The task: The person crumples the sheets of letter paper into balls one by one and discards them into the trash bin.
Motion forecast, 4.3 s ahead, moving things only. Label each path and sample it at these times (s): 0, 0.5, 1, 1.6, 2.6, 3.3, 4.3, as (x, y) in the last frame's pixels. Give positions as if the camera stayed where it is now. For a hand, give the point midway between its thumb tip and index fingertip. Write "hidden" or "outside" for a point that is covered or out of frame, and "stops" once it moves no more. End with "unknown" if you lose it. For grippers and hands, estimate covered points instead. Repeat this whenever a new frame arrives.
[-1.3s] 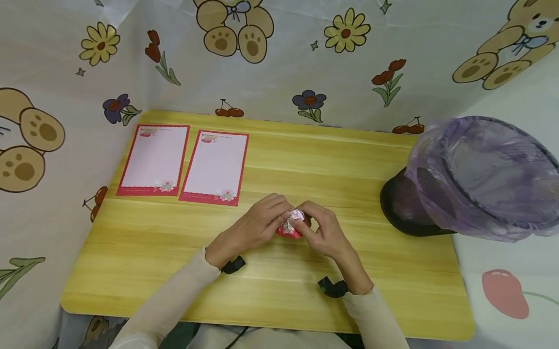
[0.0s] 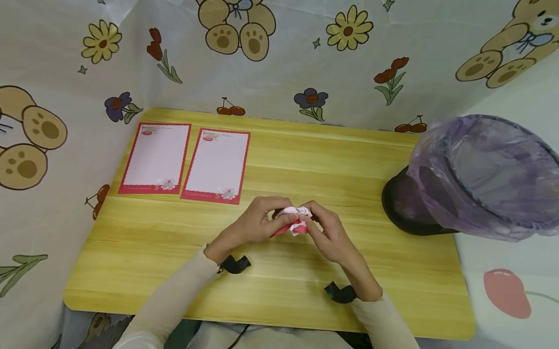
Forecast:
red-bordered letter paper: (294, 220) (297, 223) (302, 221) (303, 247) (296, 221) (300, 229) (297, 216)
left hand: (297, 221) (300, 225) (302, 217) (300, 248) (297, 224) (292, 227) (296, 222)
right hand: (302, 219) (301, 230) (312, 222) (312, 239) (299, 227) (304, 233) (299, 224)

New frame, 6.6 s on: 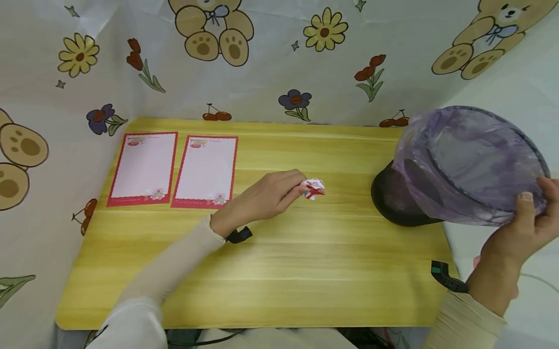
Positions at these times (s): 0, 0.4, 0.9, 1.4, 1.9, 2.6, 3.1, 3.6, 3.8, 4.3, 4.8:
red-bordered letter paper: (313, 188) (371, 168) (439, 147) (486, 140) hidden hidden hidden hidden hidden hidden hidden
red-bordered letter paper: (206, 172) (206, 172) (206, 172) (206, 172) (206, 172) (206, 172) (204, 172) (225, 180) (253, 201) (279, 226) (280, 228)
left hand: (308, 193) (365, 172) (432, 149) (483, 142) (453, 143) (287, 176) (193, 168) (214, 179) (242, 201) (267, 225) (267, 227)
right hand: (535, 188) (536, 189) (537, 188) (539, 189) (541, 190) (403, 187) (302, 203) (285, 201) (286, 204) (300, 223) (304, 224)

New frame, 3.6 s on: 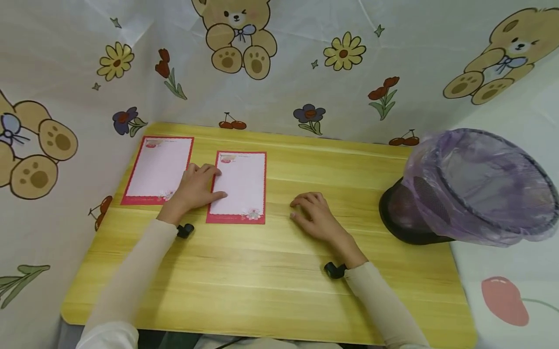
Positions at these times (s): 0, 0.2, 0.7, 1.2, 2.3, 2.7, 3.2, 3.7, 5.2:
red-bordered letter paper: (238, 186) (265, 208) (289, 234) (290, 236) (294, 242) (297, 234) (302, 239) (315, 237) (301, 238)
left hand: (227, 185) (252, 208) (275, 233) (275, 235) (294, 225) (296, 221) (294, 225) (305, 235) (302, 236)
right hand: (295, 211) (295, 214) (307, 233) (312, 235) (304, 233) (305, 222) (316, 236) (319, 231) (309, 236)

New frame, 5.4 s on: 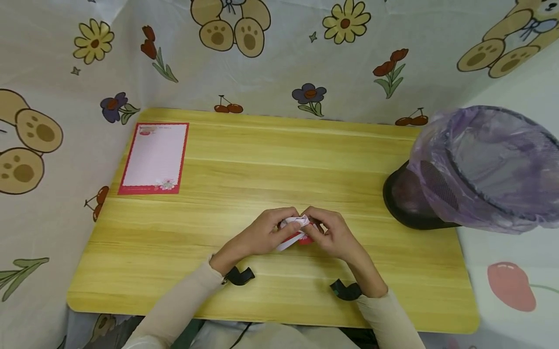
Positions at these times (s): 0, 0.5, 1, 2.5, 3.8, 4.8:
right hand: (304, 228) (306, 223) (307, 230) (313, 226) (297, 237) (315, 231)

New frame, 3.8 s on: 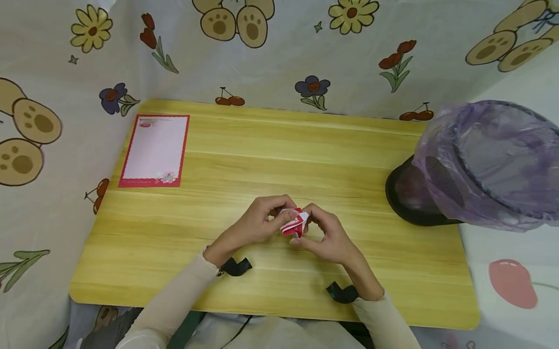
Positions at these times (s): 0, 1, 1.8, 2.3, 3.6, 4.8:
red-bordered letter paper: (294, 223) (305, 223) (296, 217) (300, 222) (305, 212) (498, 146)
left hand: (300, 216) (307, 232) (295, 224) (298, 228) (298, 219) (480, 153)
right hand: (298, 232) (317, 226) (307, 222) (311, 225) (531, 191) outside

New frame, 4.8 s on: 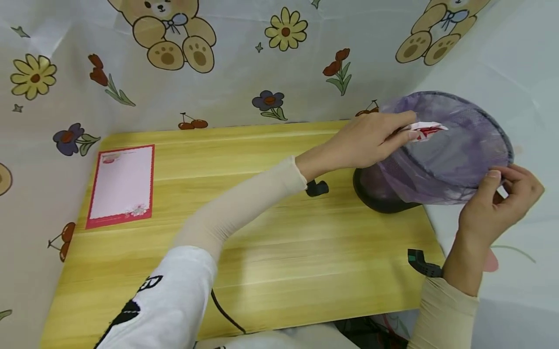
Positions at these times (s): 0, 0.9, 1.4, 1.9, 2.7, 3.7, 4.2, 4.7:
red-bordered letter paper: (121, 185) (121, 185) (121, 185) (124, 183) (270, 230) (270, 229) (271, 236) (266, 243)
left hand: (413, 139) (363, 143) (194, 171) (123, 180) (266, 233) (257, 216) (257, 215) (271, 214)
right hand: (501, 169) (500, 168) (376, 187) (315, 206) (291, 222) (299, 215) (301, 214) unknown

